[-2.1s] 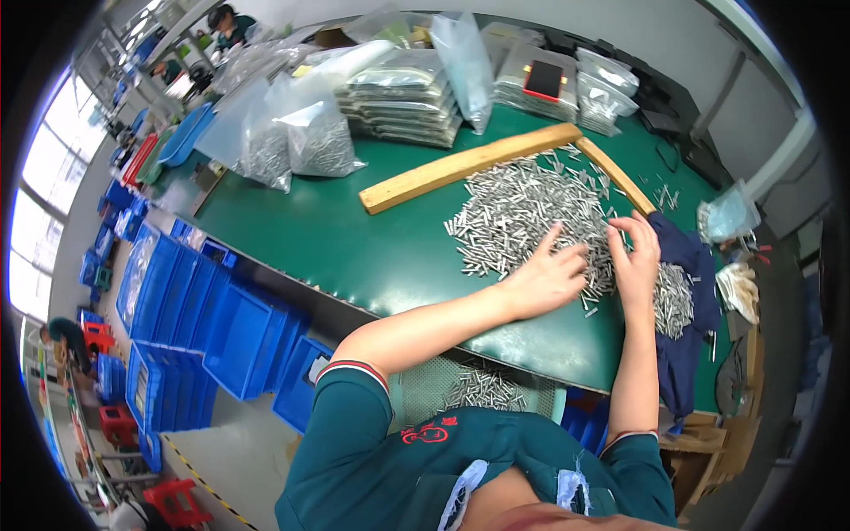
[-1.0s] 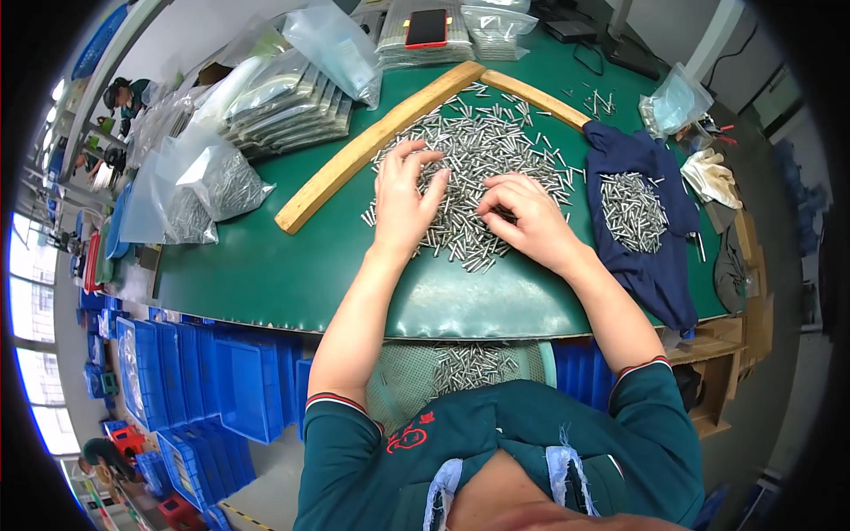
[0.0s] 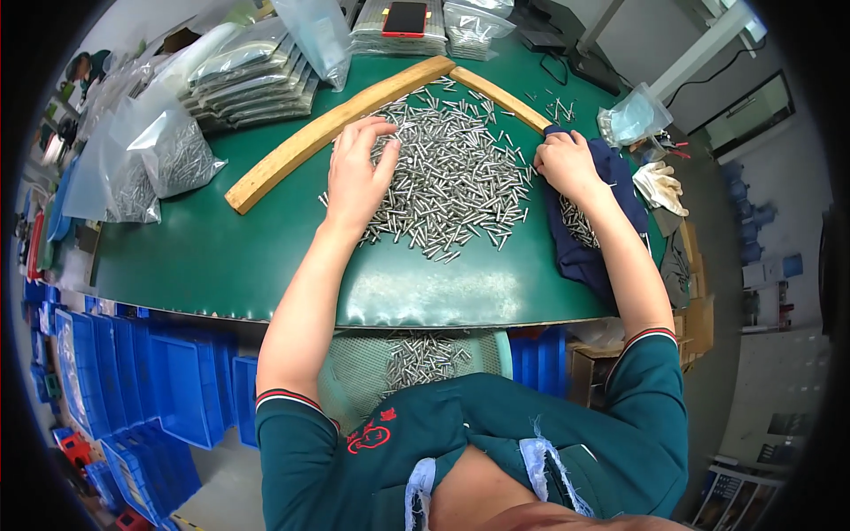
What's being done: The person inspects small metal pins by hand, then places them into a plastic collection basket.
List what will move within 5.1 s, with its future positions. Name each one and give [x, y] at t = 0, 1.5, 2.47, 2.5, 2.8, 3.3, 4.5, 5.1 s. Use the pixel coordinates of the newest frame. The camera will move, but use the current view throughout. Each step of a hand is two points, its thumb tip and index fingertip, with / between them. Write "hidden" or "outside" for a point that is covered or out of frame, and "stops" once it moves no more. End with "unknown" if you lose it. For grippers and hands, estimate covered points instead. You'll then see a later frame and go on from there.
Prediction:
left hand: [396, 144]/[390, 131] [392, 148]/[388, 136] [411, 174]/[404, 165] [411, 173]/[404, 164] [428, 171]/[425, 160] [447, 192]/[447, 181] [381, 162]/[379, 158] [431, 170]/[430, 164]
right hand: [546, 163]/[543, 162] [491, 173]/[489, 143] [459, 197]/[456, 165] [457, 200]/[454, 169] [456, 196]/[456, 162] [456, 196]/[456, 183] [464, 190]/[461, 177] [455, 194]/[456, 178]

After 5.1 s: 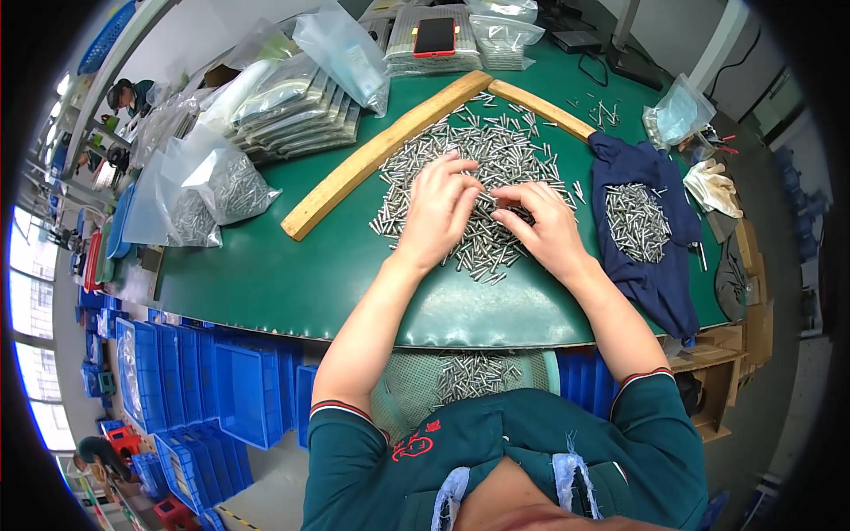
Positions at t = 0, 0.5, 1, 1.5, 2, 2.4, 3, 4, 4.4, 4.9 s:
left hand: [475, 191]/[474, 186] [432, 175]/[431, 168] [431, 179]/[437, 175] [416, 177]/[423, 175] [433, 190]/[432, 182] [427, 189]/[434, 186] [438, 207]/[434, 187] [465, 201]/[467, 186] [464, 209]/[460, 191] [464, 211]/[459, 200]

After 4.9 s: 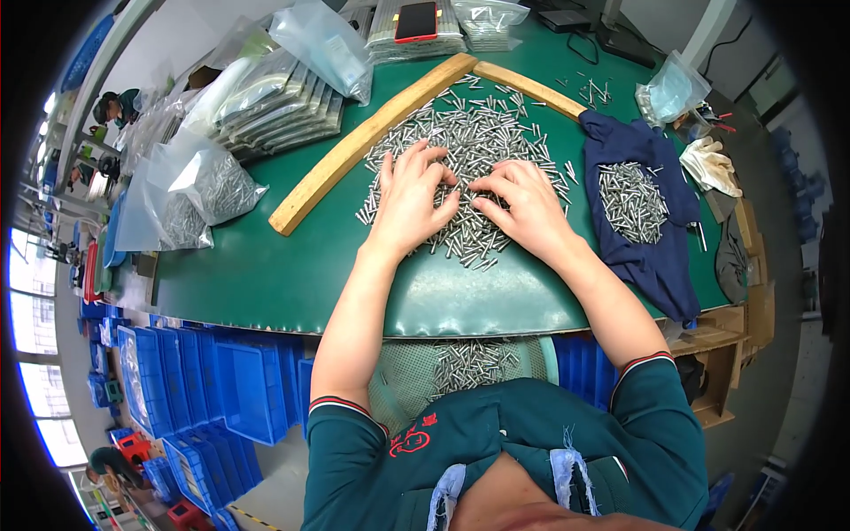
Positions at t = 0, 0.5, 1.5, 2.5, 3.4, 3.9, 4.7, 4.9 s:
left hand: [452, 197]/[446, 185] [450, 184]/[444, 172] [454, 201]/[455, 186] [420, 167]/[422, 157] [454, 188]/[447, 170] [459, 194]/[456, 179] [450, 193]/[447, 180] [453, 190]/[449, 179]
right hand: [481, 204]/[482, 188] [483, 201]/[484, 186] [482, 205]/[485, 193] [491, 193]/[492, 183] [491, 189]/[487, 175] [478, 194]/[480, 184] [490, 187]/[494, 180] [483, 193]/[487, 182]

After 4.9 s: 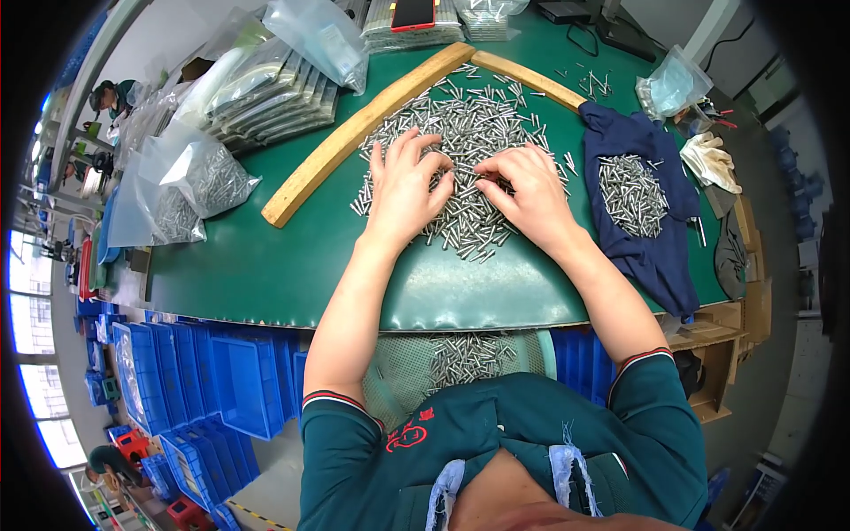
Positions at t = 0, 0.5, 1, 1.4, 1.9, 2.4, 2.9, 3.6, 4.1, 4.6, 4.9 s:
small bunch of metal pins: hidden [500, 161] [509, 234] [507, 273] [499, 269] [503, 284] [494, 270] [488, 284] [488, 292] [494, 320] [496, 328]
left hand: [449, 180]/[445, 170] [470, 191]/[460, 180] [455, 188]/[451, 178] [463, 203]/[460, 196] [435, 210]/[430, 206] [482, 279]/[476, 271] [477, 279]/[482, 269] [466, 297]/[466, 285] [472, 316]/[473, 305] [484, 324]/[508, 327] [494, 330]/[509, 333]
right hand: [480, 184]/[485, 172] [497, 167]/[503, 160] [509, 240]/[514, 231] [509, 279]/[515, 268] [514, 270]/[514, 261] [502, 295]/[503, 270] [508, 283]/[508, 273] [503, 295]/[503, 273] [490, 300]/[489, 281] [504, 324]/[504, 313] [508, 342]/[498, 323]

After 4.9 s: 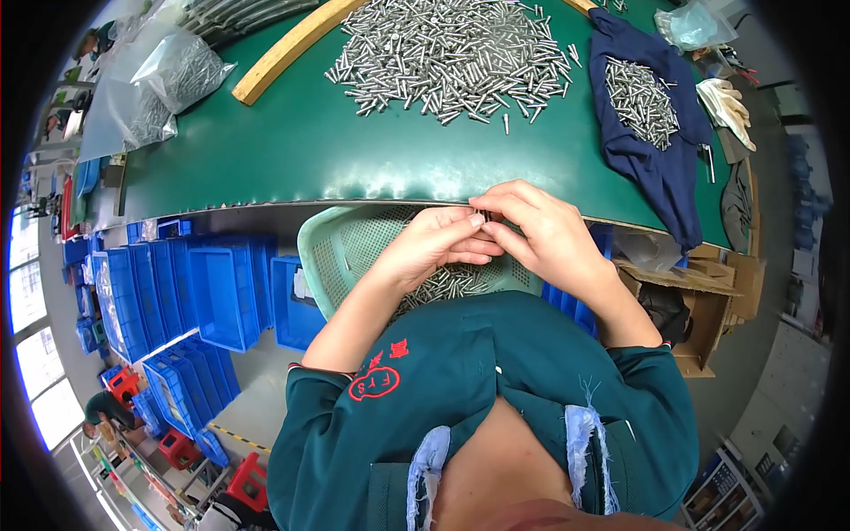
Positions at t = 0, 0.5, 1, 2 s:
small bunch of metal pins: [479, 214] [464, 227] [457, 229] [470, 243]
left hand: [478, 216]/[495, 224] [472, 234]/[480, 224] [464, 235]/[474, 236] [434, 240]/[441, 229]
right hand: [492, 231]/[483, 206] [485, 230]/[475, 214] [474, 231]/[463, 219] [478, 225]/[466, 229]

